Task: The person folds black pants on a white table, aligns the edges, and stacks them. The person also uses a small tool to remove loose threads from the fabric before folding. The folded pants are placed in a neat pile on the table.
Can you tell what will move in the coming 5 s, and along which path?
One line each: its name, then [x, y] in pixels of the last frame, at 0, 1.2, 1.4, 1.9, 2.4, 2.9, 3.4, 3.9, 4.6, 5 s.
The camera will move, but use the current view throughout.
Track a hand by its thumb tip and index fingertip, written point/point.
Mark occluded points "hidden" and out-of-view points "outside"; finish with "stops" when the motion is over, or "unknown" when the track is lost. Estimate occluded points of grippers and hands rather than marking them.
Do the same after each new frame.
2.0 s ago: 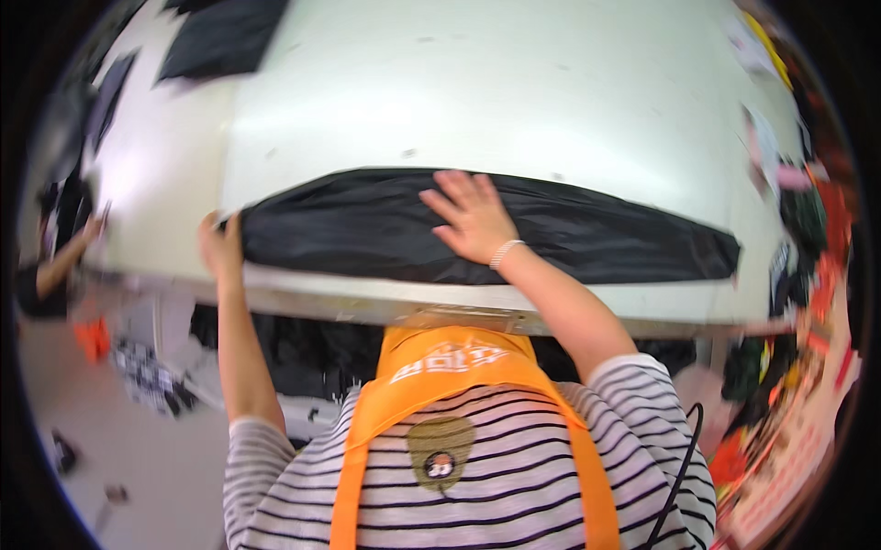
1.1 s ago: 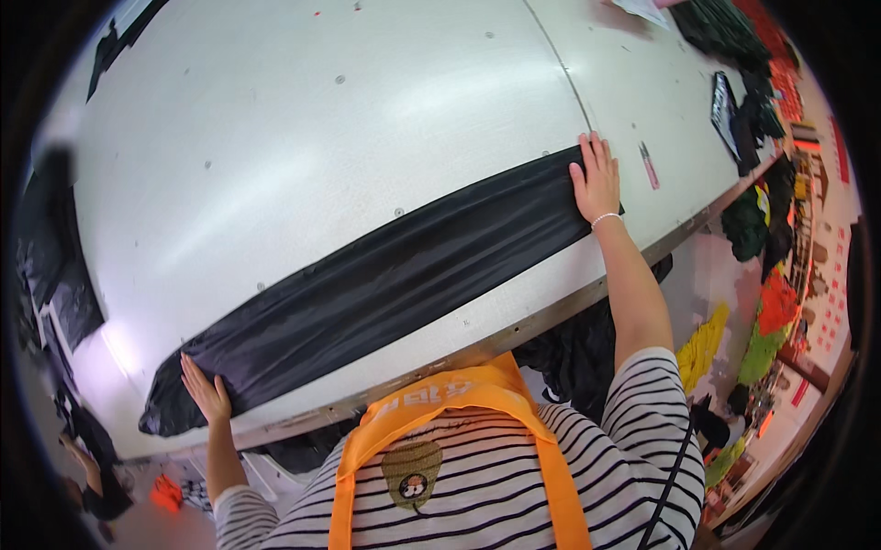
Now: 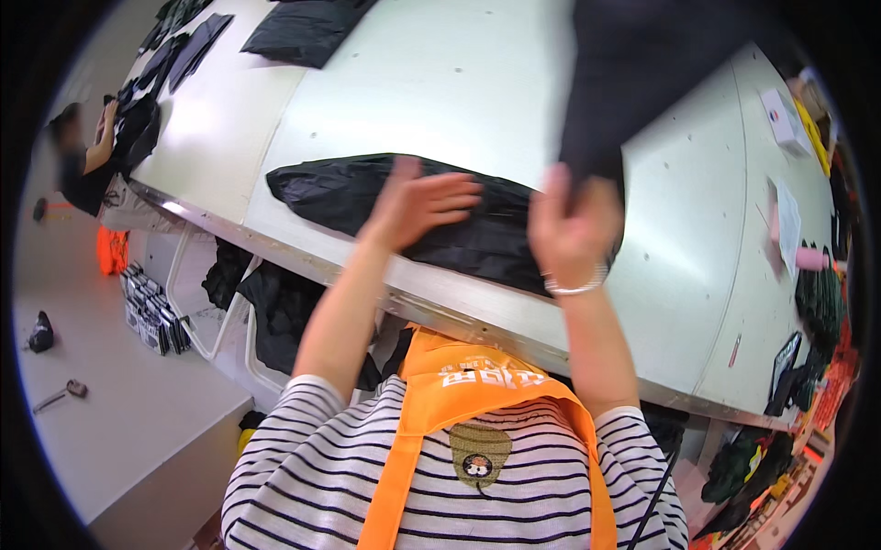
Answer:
black pants (first pair): [537, 227] [330, 165] [319, 162] [350, 153] [418, 127] [485, 186] [533, 202] [592, 214] [369, 167] [368, 221]
left hand: [410, 164]/[463, 181] [295, 196]/[297, 183] [294, 193]/[295, 175] [294, 177]/[300, 163] [379, 182]/[372, 145] [371, 171]/[369, 139] [572, 211]/[561, 194] [514, 184]/[514, 164] [387, 154]/[382, 121] [455, 204]/[457, 175]
right hand: [548, 183]/[557, 152] [473, 208]/[473, 205] [459, 197]/[463, 198] [471, 169]/[480, 183] [559, 195]/[565, 184] [574, 189]/[576, 202] [548, 302]/[558, 296] [560, 306]/[575, 287] [550, 239]/[559, 230] [545, 247]/[540, 217]

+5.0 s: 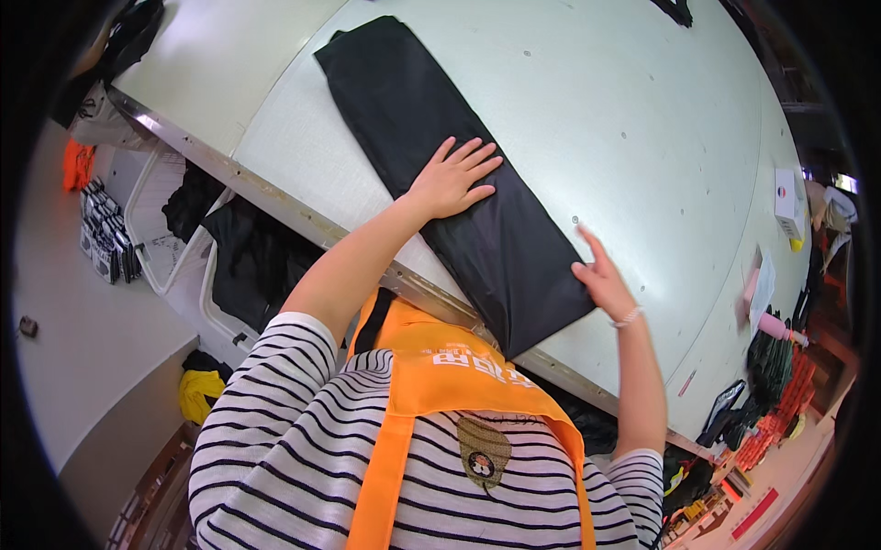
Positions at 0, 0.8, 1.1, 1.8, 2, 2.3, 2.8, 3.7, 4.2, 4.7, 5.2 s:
black pants (first pair): [461, 220] [464, 186] [532, 226] [514, 169] outside outside outside outside stops
left hand: [491, 192]/[500, 161] [477, 271]/[471, 273] [501, 217]/[489, 175] [446, 120]/[437, 136] outside outside [333, 34]/[324, 12] [533, 311]/[565, 278] [571, 376]/[595, 343] [578, 382]/[602, 356] [578, 382]/[605, 358]
right hand: [577, 265]/[576, 233] [541, 200]/[550, 208] [566, 244]/[591, 222] [565, 231]/[568, 213] [515, 72]/[531, 60] outside outside [539, 414]/[548, 424] [525, 380]/[547, 373] [537, 416]/[546, 409] [549, 469]/[558, 472]

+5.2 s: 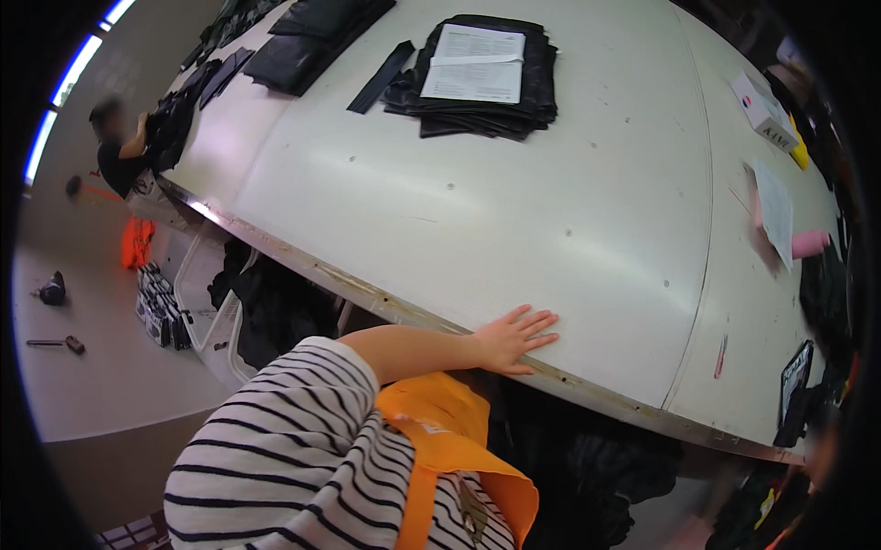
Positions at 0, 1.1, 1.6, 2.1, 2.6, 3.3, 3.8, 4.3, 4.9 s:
black pants (second pair): hidden [414, 225] [346, 242] [331, 243] [338, 244] [377, 216] stops
bundle of black fabric with paper sheet: [478, 73] [478, 73] [478, 73] [478, 73] [478, 73] [478, 73] [481, 74] [502, 79] [700, 150]
navy fabric strip: [381, 77] [381, 77] [381, 77] [381, 77] [413, 91] [461, 126] [467, 127] [480, 124] [684, 186]
left hand: [532, 372]/[558, 333] [432, 278]/[465, 241] [310, 204]/[300, 185] [296, 203]/[285, 199] [302, 218]/[277, 212] [264, 200]/[273, 203] [428, 90]/[407, 87] [448, 91]/[445, 93] [677, 151]/[660, 139]
right hand: [558, 514]/[574, 519] [472, 360]/[576, 279] [576, 333]/[577, 323] [369, 127]/[375, 116] [436, 136]/[437, 125] [571, 257]/[590, 249] [525, 112]/[572, 119] [532, 122]/[550, 126] [731, 205]/[744, 184]

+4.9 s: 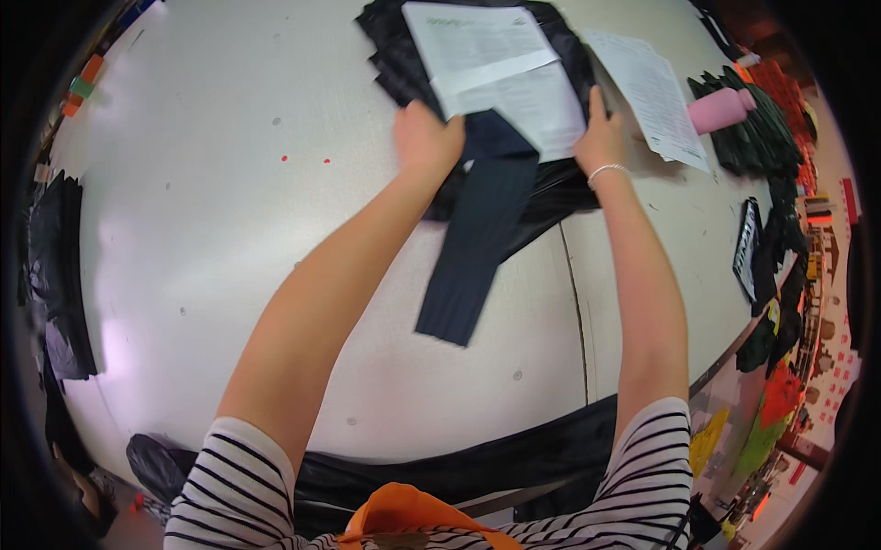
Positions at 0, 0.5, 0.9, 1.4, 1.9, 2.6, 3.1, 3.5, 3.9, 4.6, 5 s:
black pants (second pair): [413, 474] [413, 474] [321, 490] [261, 451] [153, 504] [268, 457] [326, 383] [259, 436] [190, 465] [149, 484] [152, 475]
bundle of black fabric with paper sheet: [496, 89] [516, 69] stops
navy fabric strip: [493, 192] [507, 244] stops
pink thread snips: [643, 363] [643, 363] [643, 363] [643, 363] hidden hidden hidden hidden [186, 493] [168, 483] [175, 488]
left hand: [457, 118]/[421, 116] [215, 240]/[187, 216] [162, 476]/[155, 485] [180, 456]/[165, 455] [134, 463]/[123, 451] [178, 473]/[183, 463] [196, 498]/[207, 492] [170, 471]/[186, 467] [174, 488]/[182, 482] [166, 503]/[172, 500] [170, 496]/[175, 489]
right hand: [587, 135]/[596, 90] [543, 310]/[552, 260] [453, 518]/[467, 480] [426, 508]/[420, 493] outside [395, 454]/[395, 431] [659, 305]/[662, 298] [623, 314]/[607, 311] [183, 502]/[175, 500] [169, 494]/[163, 494] [173, 500]/[168, 499]

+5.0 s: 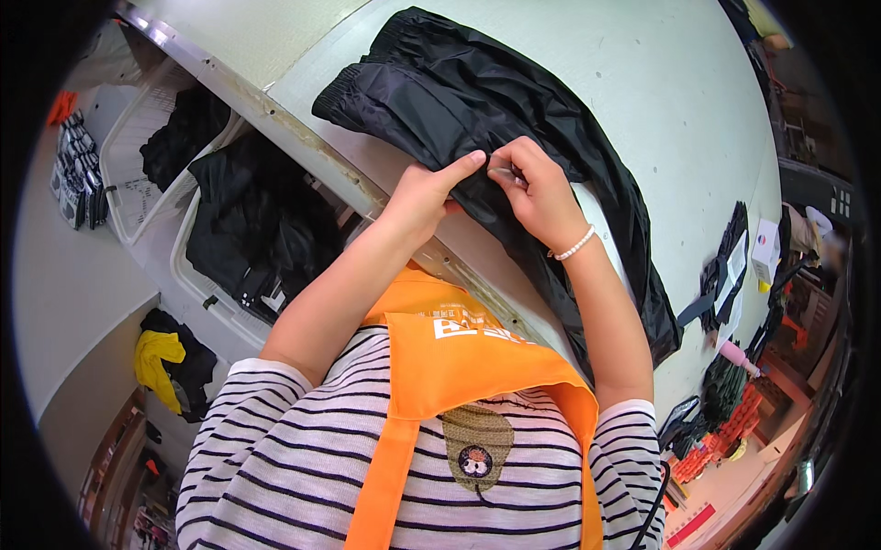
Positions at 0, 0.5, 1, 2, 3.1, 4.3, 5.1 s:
black pants (second pair): [523, 131] [526, 148] [523, 145] [526, 161] [541, 171] [544, 173] [504, 193]
pink thread snips: [508, 173] [530, 184] [508, 175] [511, 211] [552, 214] [522, 214] [589, 167]
left hand: [473, 160]/[472, 160] [482, 153]/[475, 143] [481, 155]/[473, 147] [475, 161]/[474, 149] [467, 166]/[463, 155] [484, 157]/[482, 156] [420, 187]/[412, 174]
right hand: [498, 177]/[497, 166] [519, 195]/[536, 180] [508, 184]/[520, 174] [500, 206]/[513, 196] [506, 188]/[512, 186] [500, 203]/[517, 195] [552, 147]/[574, 136]

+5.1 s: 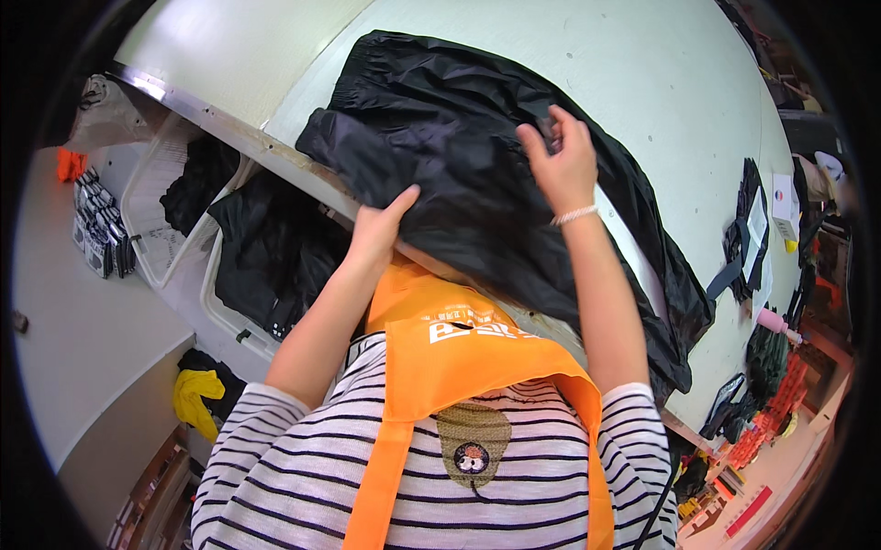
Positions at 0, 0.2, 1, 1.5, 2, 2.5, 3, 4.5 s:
black pants (second pair): [496, 186] [505, 190] [496, 200] [454, 207] [462, 211] [464, 216] [467, 219] [471, 225]
pink thread snips: [553, 135] [582, 122] [525, 149] [479, 179] [485, 175] [497, 168] [498, 175] [482, 169]
left hand: [413, 192]/[408, 182] [344, 200]/[329, 201] [444, 133]/[454, 119] [397, 162]/[400, 144] [404, 153]/[413, 155] [429, 154]/[429, 149] [440, 163]/[438, 152] [443, 153]/[443, 154]
right hand: [531, 132]/[552, 118] [577, 132]/[583, 121] [499, 150]/[506, 124] [454, 174]/[454, 158] [455, 172]/[464, 162] [476, 151]/[481, 155] [472, 169]/[477, 168] [476, 178]/[490, 170]

